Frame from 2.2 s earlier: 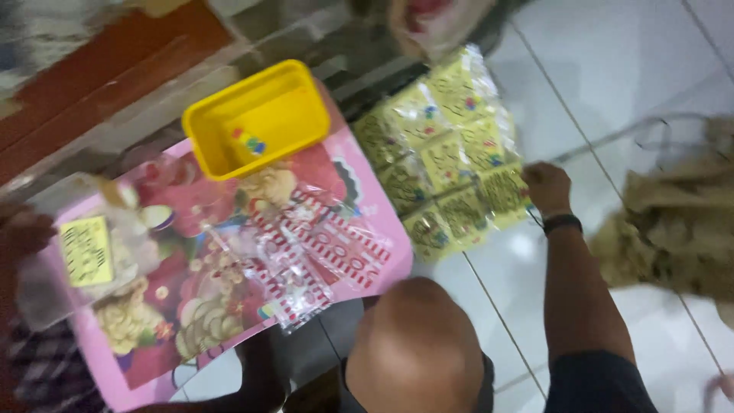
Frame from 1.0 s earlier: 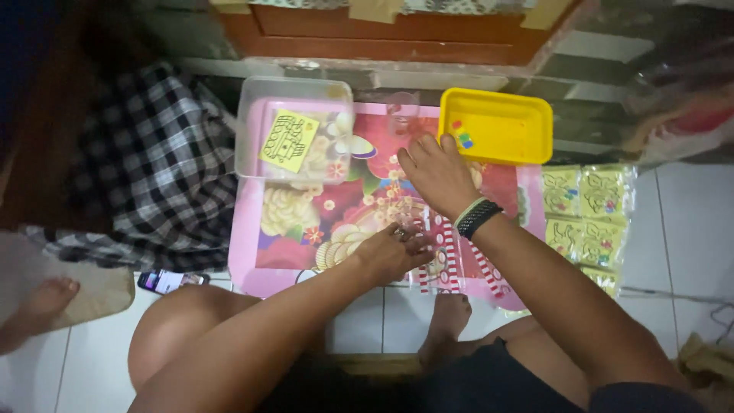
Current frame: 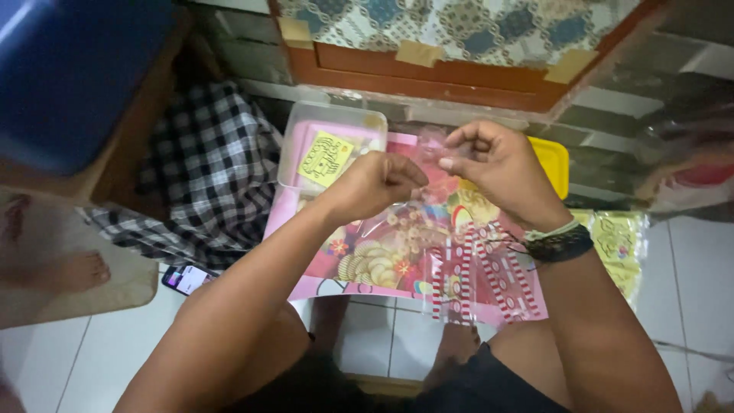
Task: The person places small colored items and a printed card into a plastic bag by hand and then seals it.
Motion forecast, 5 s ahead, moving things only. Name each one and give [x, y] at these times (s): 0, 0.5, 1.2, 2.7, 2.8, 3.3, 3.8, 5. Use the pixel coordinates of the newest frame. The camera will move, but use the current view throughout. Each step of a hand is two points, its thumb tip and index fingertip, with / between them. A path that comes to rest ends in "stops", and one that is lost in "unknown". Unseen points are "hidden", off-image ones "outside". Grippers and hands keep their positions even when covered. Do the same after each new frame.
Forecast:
yellow printed card: [326, 157] [326, 157] [319, 156] [439, 191] [446, 183] [557, 84] [469, 134] [421, 170]
small clear plastic bag: [429, 184] [391, 190] [276, 100] [416, 168] [416, 168] [411, 145] [390, 151] [420, 167]
left hand: [411, 197]/[423, 187] [376, 203]/[382, 188] [278, 133]/[264, 117] [409, 184]/[411, 156] [405, 183]/[407, 173] [395, 167]/[394, 157] [401, 178]/[403, 160] [420, 174]/[424, 164]
right hand: [446, 168]/[449, 145] [403, 163]/[403, 153] [327, 175]/[337, 133] [441, 175]/[445, 186] [451, 168]/[451, 179] [566, 114]/[590, 83] [491, 135]/[503, 120] [439, 160]/[444, 152]

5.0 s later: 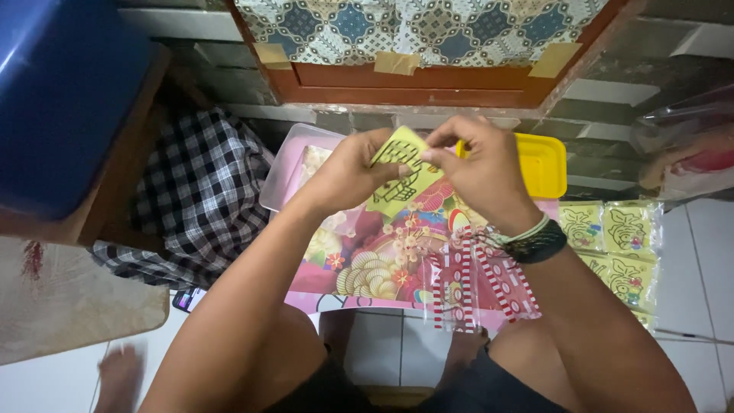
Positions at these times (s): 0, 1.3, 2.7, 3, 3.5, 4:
yellow printed card: [404, 170] [391, 152] [393, 158] stops
small clear plastic bag: [406, 166] [400, 136] [403, 145] [401, 152] stops
left hand: [407, 174]/[410, 163] [391, 168]/[380, 131] [382, 175]/[382, 139] stops
right hand: [425, 158]/[429, 149] [478, 176]/[476, 167] [456, 137]/[448, 130] [427, 162]/[424, 159] [455, 129]/[448, 126] [458, 132]/[449, 126]

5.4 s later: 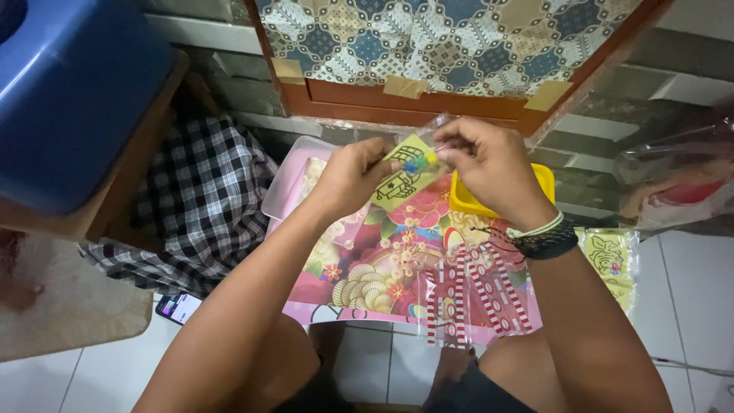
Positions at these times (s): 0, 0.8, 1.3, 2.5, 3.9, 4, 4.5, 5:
yellow printed card: [406, 172] [404, 156] [396, 178] [401, 172] [443, 172] [478, 178] [664, 327] [602, 369]
small clear plastic bag: [412, 164] [411, 141] [399, 164] [405, 150] [443, 172] [478, 178] [664, 327] [602, 369]
bunch of small colored items: [422, 162] [415, 174] [414, 190] [413, 191] [462, 192] [498, 198] [674, 349] [613, 390]
left hand: [395, 170]/[395, 162] [381, 134]/[393, 134] [393, 137]/[402, 133] [395, 153]/[404, 129] [403, 148]/[403, 144] [402, 149]/[404, 143] [348, 149]/[353, 139] [336, 161]/[339, 159]
right hand: [443, 155]/[436, 140] [443, 128]/[446, 132] [428, 152]/[439, 130] [424, 158]/[430, 133] [474, 155]/[480, 155] [505, 165]/[511, 164] [687, 333]/[690, 332] [620, 369]/[622, 369]

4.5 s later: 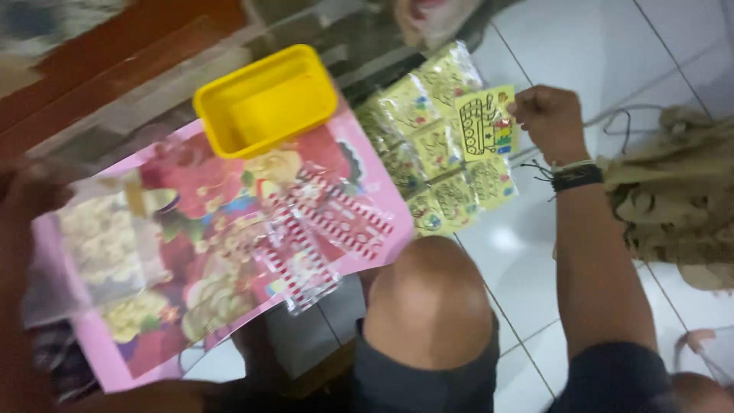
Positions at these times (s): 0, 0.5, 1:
yellow printed card: [486, 124] [487, 180] [486, 175]
small clear plastic bag: [486, 124] [487, 180] [486, 175]
bunch of small colored items: [502, 138] [502, 190] [500, 180]
left hand: [35, 197]/[35, 178] [44, 217]/[54, 208] [105, 242]/[102, 224]
right hand: [511, 111]/[513, 108] [501, 167]/[503, 165] [472, 107]/[479, 98]

